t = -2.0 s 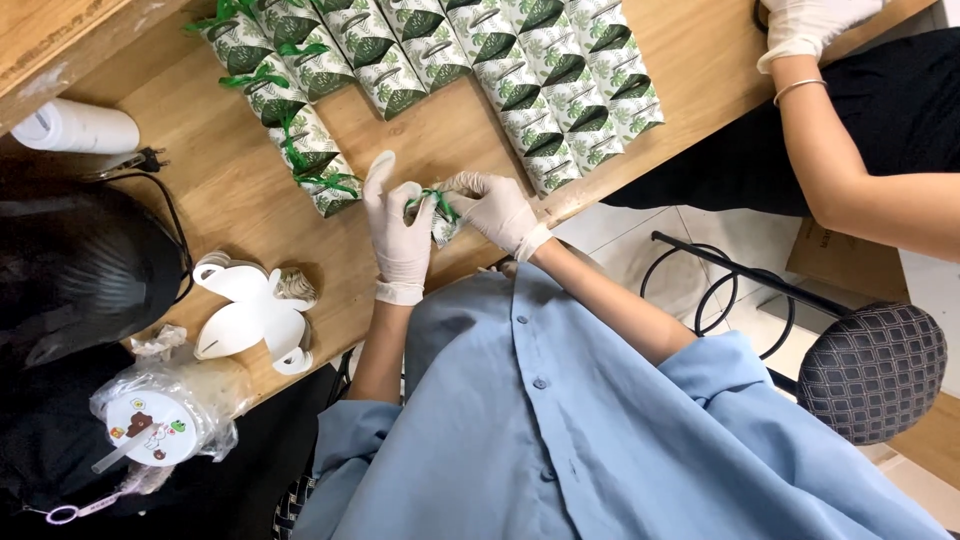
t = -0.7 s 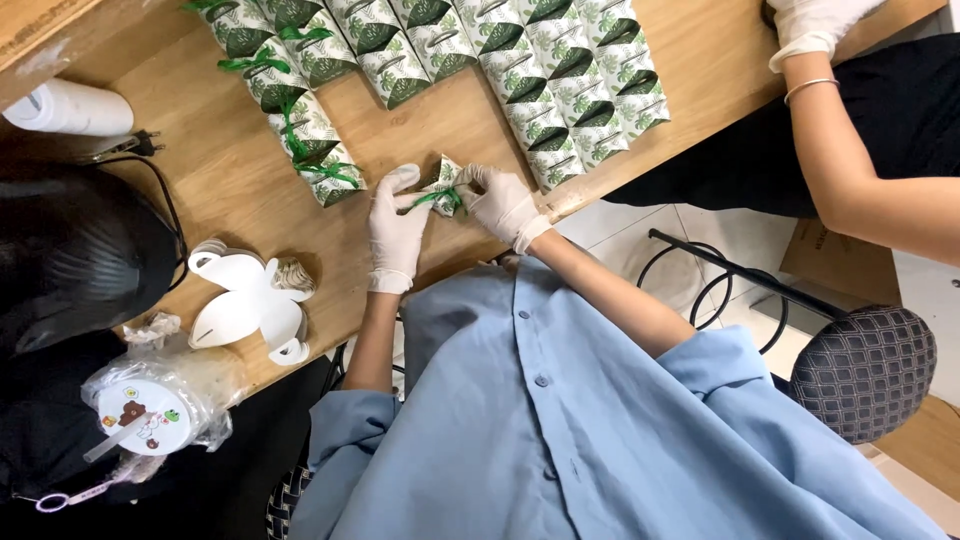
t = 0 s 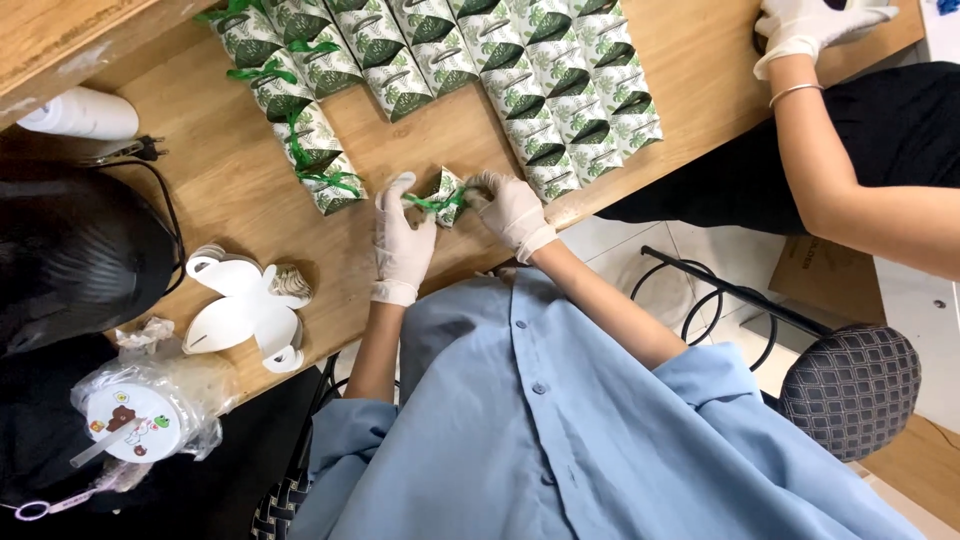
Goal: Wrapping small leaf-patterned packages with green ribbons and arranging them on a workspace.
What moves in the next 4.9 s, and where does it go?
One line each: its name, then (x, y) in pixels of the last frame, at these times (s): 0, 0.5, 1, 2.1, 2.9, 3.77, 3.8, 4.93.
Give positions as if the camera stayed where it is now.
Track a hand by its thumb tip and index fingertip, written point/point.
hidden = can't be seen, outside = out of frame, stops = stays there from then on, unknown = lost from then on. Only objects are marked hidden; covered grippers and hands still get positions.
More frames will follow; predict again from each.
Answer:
leaf-patterned package: (444, 198) (445, 194) (369, 128) hidden (319, 126) stops
green ribbon: (438, 202) (445, 198) (367, 133) hidden (314, 127) stops
left hand: (431, 214)/(409, 181) (441, 220)/(416, 174) (359, 158)/(344, 105) (424, 130)/(408, 64) (618, 94)/(636, 25) outside outside outside
right hand: (468, 197)/(472, 176) (495, 227)/(496, 201) (506, 239)/(505, 217) (746, 20)/outside outside outside outside outside

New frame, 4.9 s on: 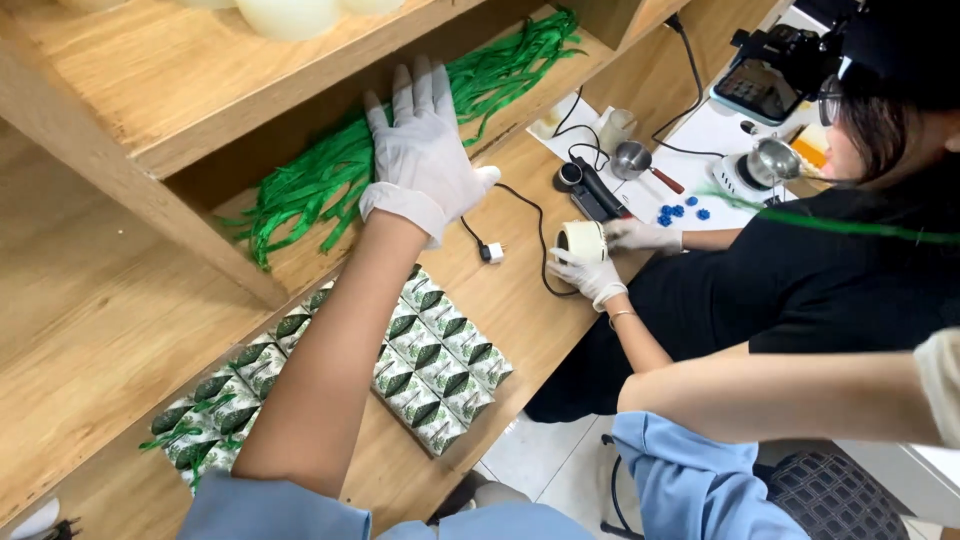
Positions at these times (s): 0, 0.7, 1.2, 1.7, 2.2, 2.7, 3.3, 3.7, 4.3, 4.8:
leaf-patterned package: (439, 430) (439, 430) (439, 430) (457, 470) (387, 524) (392, 531) (400, 533) outside outside (394, 539)
green ribbon: (825, 224) outside outside outside outside outside outside outside outside outside
left hand: (493, 175)/(431, 59) outside outside (454, 505)/(443, 501) outside outside outside outside outside outside
right hand: outside outside/(505, 497) outside outside outside outside/(414, 539) outside (452, 516)/(458, 520) (447, 538)/(448, 527) outside

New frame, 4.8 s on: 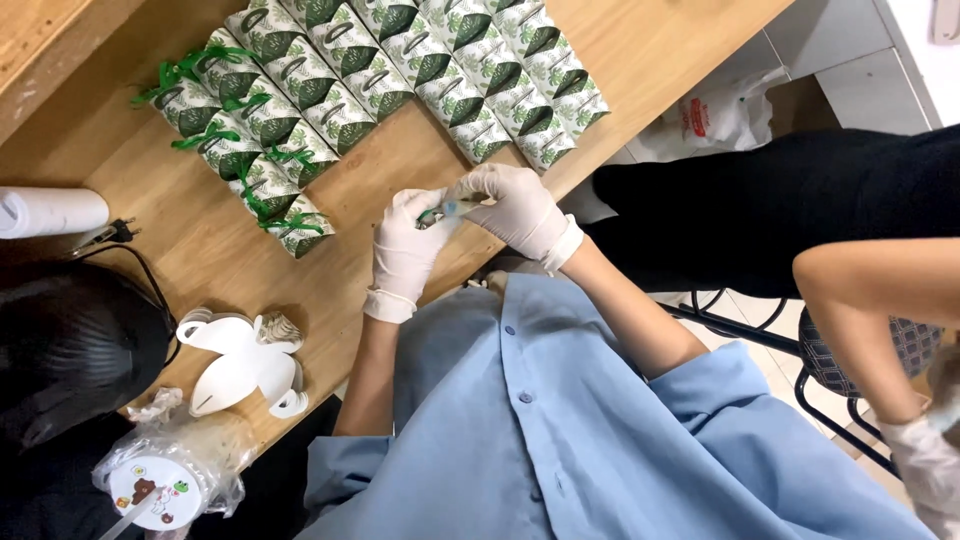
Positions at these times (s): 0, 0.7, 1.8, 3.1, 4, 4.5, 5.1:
leaf-patterned package: (435, 214) (433, 212) (447, 252) (463, 233) (439, 216) (438, 210) (441, 205)
green ribbon: (437, 213) (431, 239) (437, 230) (460, 204) (433, 220) (438, 215) (440, 212)
left hand: (456, 219)/(445, 193) (436, 245)/(436, 228) (416, 218)/(422, 205) (429, 257)/(428, 233) (362, 213)/(375, 212) (350, 211)/(361, 211) (423, 225)/(432, 193)
right hand: (459, 213)/(451, 197) (449, 224)/(432, 221) (470, 221)/(471, 225) (465, 203)/(456, 206) (488, 194)/(472, 196) (507, 194)/(501, 184) (468, 222)/(469, 196)

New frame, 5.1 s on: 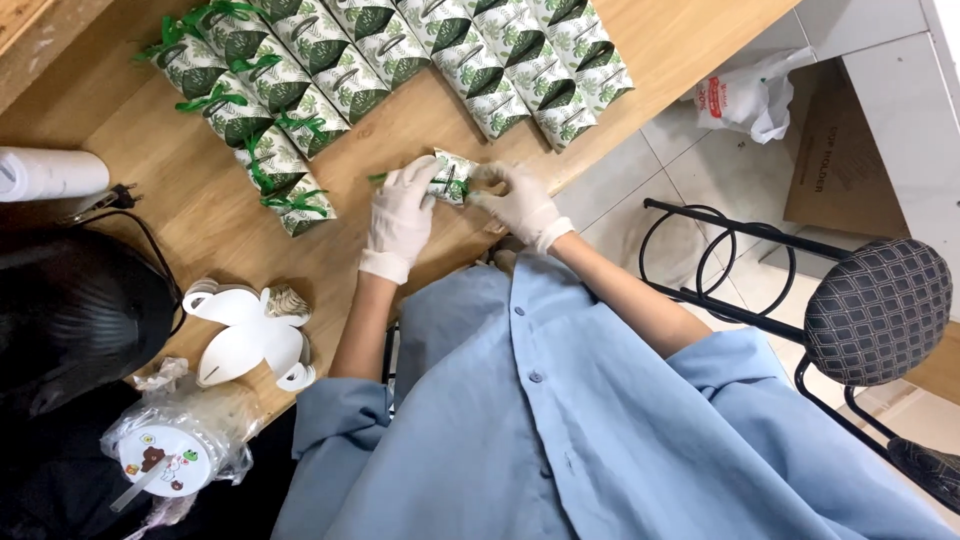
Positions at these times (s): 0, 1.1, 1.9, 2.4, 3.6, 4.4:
leaf-patterned package: (450, 177) (451, 183) (454, 188) (466, 210) (441, 197) (443, 169)
green ribbon: (449, 185) (462, 191) (465, 196) (445, 200) (435, 179) (449, 175)
left hand: (431, 197)/(442, 165) (442, 183)/(445, 171) (453, 195)/(458, 187) (433, 199)/(438, 191) (433, 181)/(432, 175) (429, 186)/(427, 170)
right hand: (477, 195)/(478, 168) (473, 182)/(467, 164) (462, 180)/(449, 159) (463, 200)/(445, 173) (461, 185)/(451, 171) (461, 207)/(456, 165)

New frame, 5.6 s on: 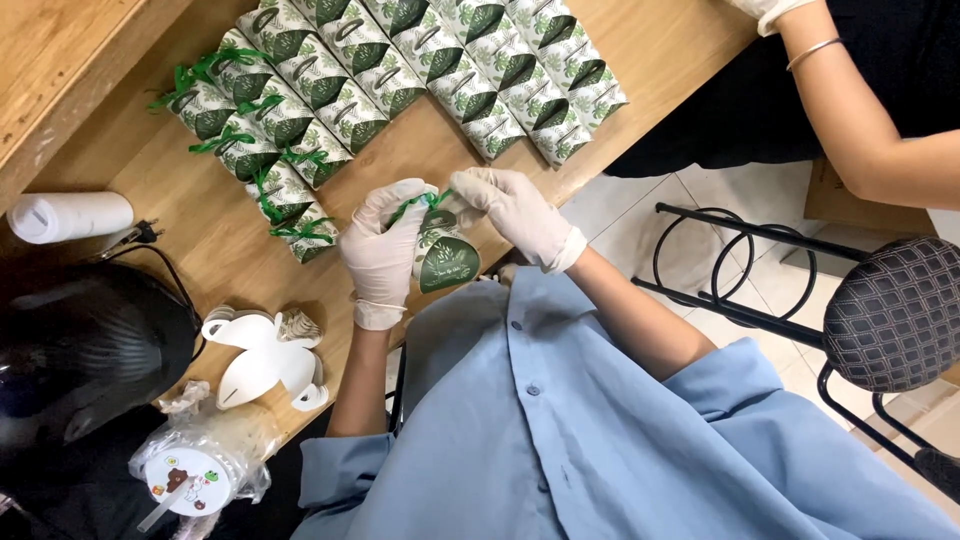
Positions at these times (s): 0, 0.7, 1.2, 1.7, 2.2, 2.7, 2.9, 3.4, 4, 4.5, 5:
leaf-patterned package: (444, 255) (439, 233) (437, 225) (420, 229) (406, 247) (312, 236) (300, 237) (292, 238) (304, 225) stops
green ribbon: (426, 201) (434, 209) (443, 221) (434, 226) (421, 240) (335, 221) (323, 220) (319, 224) (310, 221) (300, 218) (300, 218)
left hand: (424, 204)/(414, 184) (428, 207)/(424, 190) (427, 228)/(430, 214) (431, 250)/(390, 210) (429, 271)/(393, 234) (352, 286)/(282, 304) (332, 271)/(223, 264) (336, 255)/(245, 239) (328, 276)/(233, 281) (353, 226)/(271, 213) outside
right hand: (459, 182)/(446, 204) (448, 204)/(449, 202) (465, 216)/(465, 207) (475, 221)/(471, 202) (451, 260)/(444, 199) (370, 217)/(349, 170) (361, 223)/(350, 163) (355, 229)/(345, 188) (389, 238)/(377, 180) outside outside

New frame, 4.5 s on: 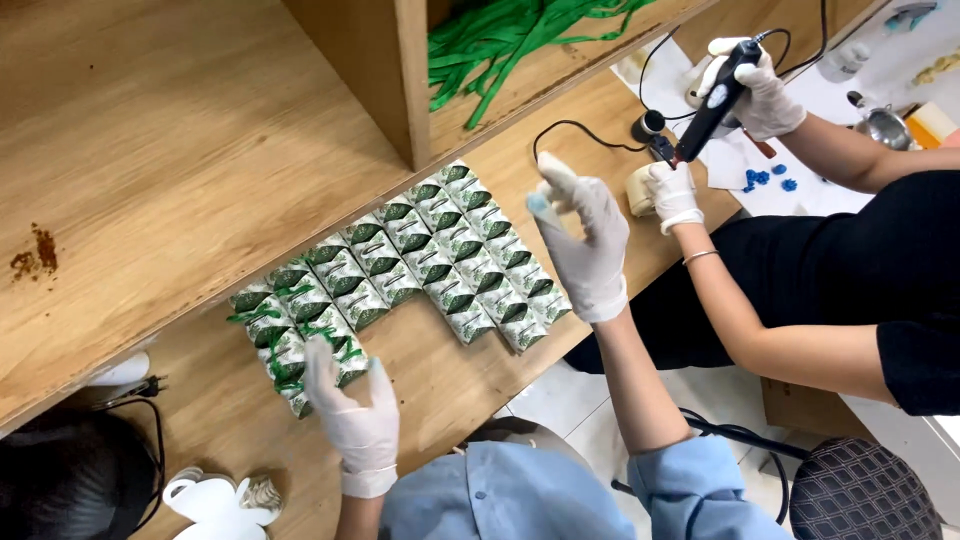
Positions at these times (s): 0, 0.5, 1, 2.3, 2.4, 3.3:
green ribbon: hidden (558, 43) (666, 56) (423, 308) (419, 320) (389, 341)
left hand: (374, 362)/(316, 347) (573, 217)/(571, 139) (603, 119)/outside (399, 363)/(403, 351) (405, 377)/(410, 367) (413, 349)/(444, 333)
right hand: (532, 201)/(546, 162) (599, 70)/(596, 31) (709, 68)/(730, 56) (443, 299)/(451, 298) (447, 326)/(451, 314) (443, 347)/(462, 324)

